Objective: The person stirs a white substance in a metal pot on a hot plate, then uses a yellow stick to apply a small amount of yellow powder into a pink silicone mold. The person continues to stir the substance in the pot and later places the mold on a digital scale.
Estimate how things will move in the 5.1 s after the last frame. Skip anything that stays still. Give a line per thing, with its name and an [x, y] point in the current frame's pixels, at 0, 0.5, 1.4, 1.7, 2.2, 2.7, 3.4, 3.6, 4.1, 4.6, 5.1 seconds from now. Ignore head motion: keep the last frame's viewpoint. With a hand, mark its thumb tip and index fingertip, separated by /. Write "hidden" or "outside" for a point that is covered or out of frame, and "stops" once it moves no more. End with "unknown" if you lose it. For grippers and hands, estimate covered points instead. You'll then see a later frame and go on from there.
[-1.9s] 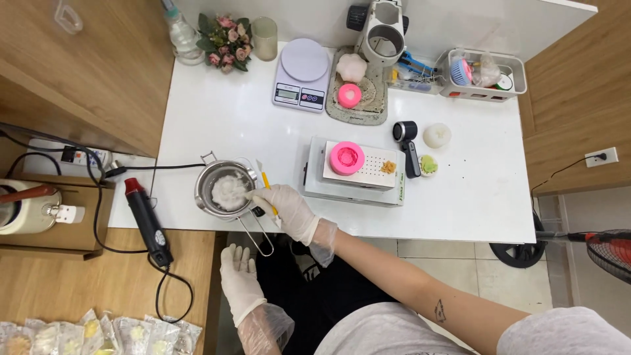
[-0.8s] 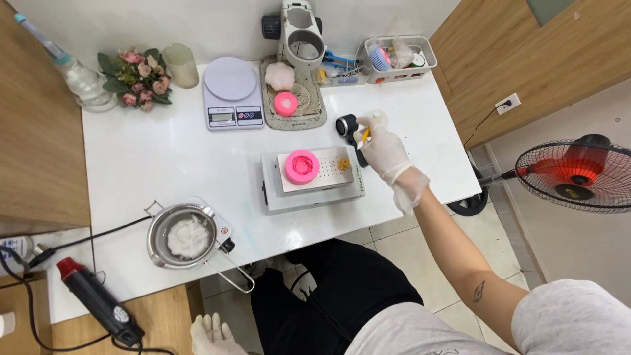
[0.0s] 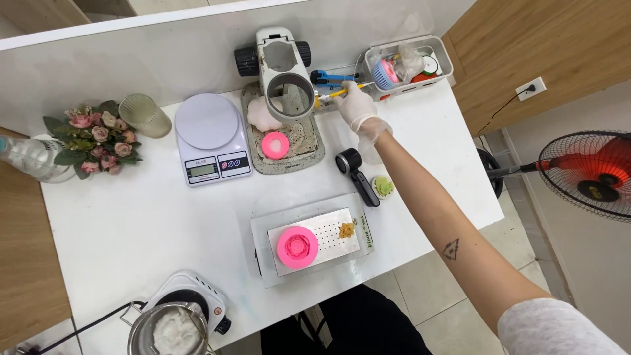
yellow craft knife: [344, 92] [331, 92] [336, 111] stops
large pink silicone mold: [297, 247] [297, 247] [301, 264] [300, 268] [302, 265] [299, 262] [301, 254] [303, 256] [311, 262] [308, 263] [300, 256]
right hand: [332, 101]/[343, 86] [336, 99]/[345, 83] [375, 196]/[370, 187] [382, 209]/[378, 200] [358, 232]/[363, 221] [353, 258]/[373, 238] outside outside outside outside outside

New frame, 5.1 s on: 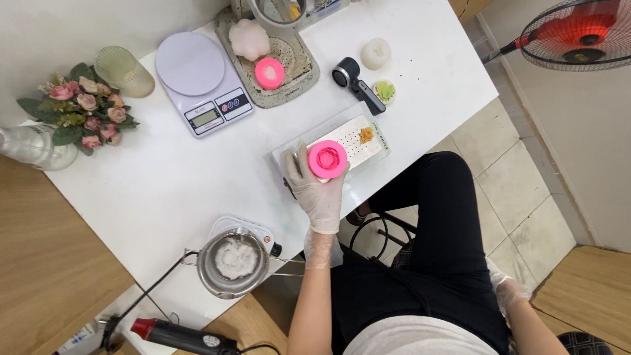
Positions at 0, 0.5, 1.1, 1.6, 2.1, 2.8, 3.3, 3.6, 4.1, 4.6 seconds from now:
large pink silicone mold: [327, 159] [310, 161] [310, 164] [308, 164] [311, 162] stops
left hand: [348, 169]/[302, 145] [335, 172]/[290, 147] [336, 173]/[289, 149] [335, 172]/[290, 150] [336, 169]/[293, 147] stops
right hand: [476, 264]/[467, 261] [450, 247]/[453, 247] [457, 189]/[480, 175] [429, 185]/[444, 172] [391, 176]/[389, 162] [351, 152]/[367, 121] [345, 149]/[363, 118] [347, 147]/[361, 119] [352, 154]/[367, 112] [361, 149]/[371, 106]

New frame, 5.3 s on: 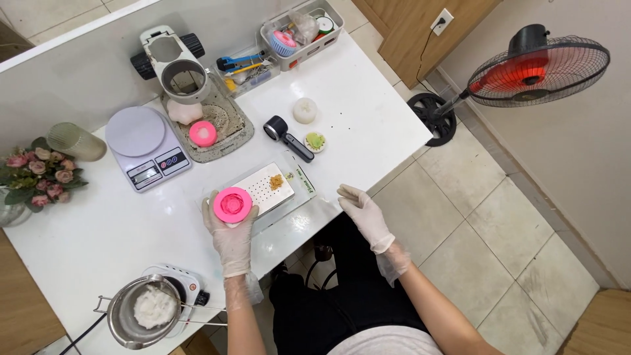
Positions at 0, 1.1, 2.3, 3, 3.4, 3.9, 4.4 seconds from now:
large pink silicone mold: [233, 205] [231, 198] [263, 309] outside outside [282, 288] [239, 213]
left hand: [258, 211]/[215, 193] [256, 203]/[213, 186] [302, 307]/[215, 272] outside/[264, 286] [295, 340]/[202, 337] [303, 310]/[249, 266] [272, 322]/[222, 298]
right hand: [340, 202]/[342, 188] [307, 216]/[303, 201] [353, 269]/[342, 250] [332, 320]/[330, 307] [329, 307]/[326, 271] [278, 307]/[267, 258] [230, 230]/[240, 186]

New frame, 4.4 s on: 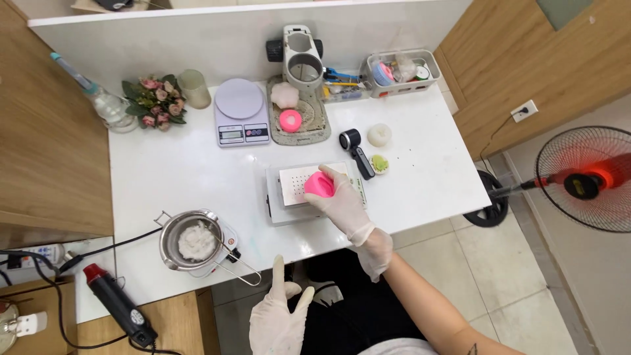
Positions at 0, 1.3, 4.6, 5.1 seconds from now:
large pink silicone mold: [318, 185] [296, 186] stops
left hand: [310, 291]/[273, 253] [304, 258]/[289, 266] [257, 216]/[239, 240] unknown
right hand: [305, 196]/[323, 166] [313, 190]/[325, 183] unknown

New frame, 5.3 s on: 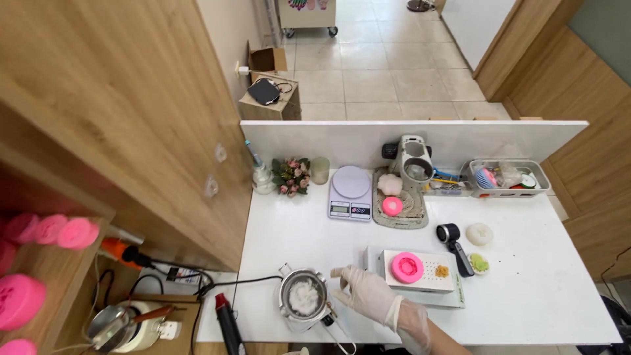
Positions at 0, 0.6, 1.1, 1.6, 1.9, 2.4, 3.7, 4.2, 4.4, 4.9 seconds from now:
metal pot with wire handle: [303, 295] [303, 295] [303, 295] [298, 311] [300, 309] [298, 306] [298, 307] [296, 306] [296, 304] [290, 302]
thin metal stirring spoon: hidden [318, 295] [318, 295] [310, 309] [302, 297] [304, 291] [308, 296] [306, 289] [304, 286] [301, 289]
right hand: [335, 295]/[334, 276] [338, 315]/[346, 280] [316, 331]/[319, 292] [316, 308]/[311, 303] [305, 285]/[299, 282] [304, 269]/[302, 276] [308, 274]/[307, 283] [310, 274]/[309, 279] [310, 274]/[307, 276] [306, 292]/[300, 288]

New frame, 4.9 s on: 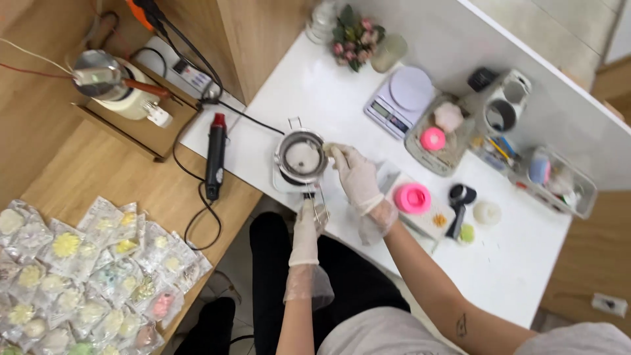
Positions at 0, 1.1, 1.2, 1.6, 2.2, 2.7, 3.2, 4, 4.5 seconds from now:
thin metal stirring spoon: [321, 151] [314, 156] [316, 153] [312, 155] [312, 153] [313, 151] [312, 147] [317, 165] [316, 143]
left hand: [311, 206]/[319, 205] [311, 216]/[317, 212] [313, 216]/[319, 211] [311, 215]/[305, 209] [326, 241]/[314, 237] [327, 240]/[314, 236] [303, 237]/[301, 237] [316, 206]/[337, 212] [312, 205]/[331, 211]
right hand: [334, 152]/[330, 146] [326, 160]/[324, 158] [328, 157]/[324, 156] [319, 146]/[318, 151] [319, 148]/[319, 154] [318, 147]/[320, 154] [311, 143]/[321, 147] [318, 161]/[325, 168] [314, 141]/[322, 148]

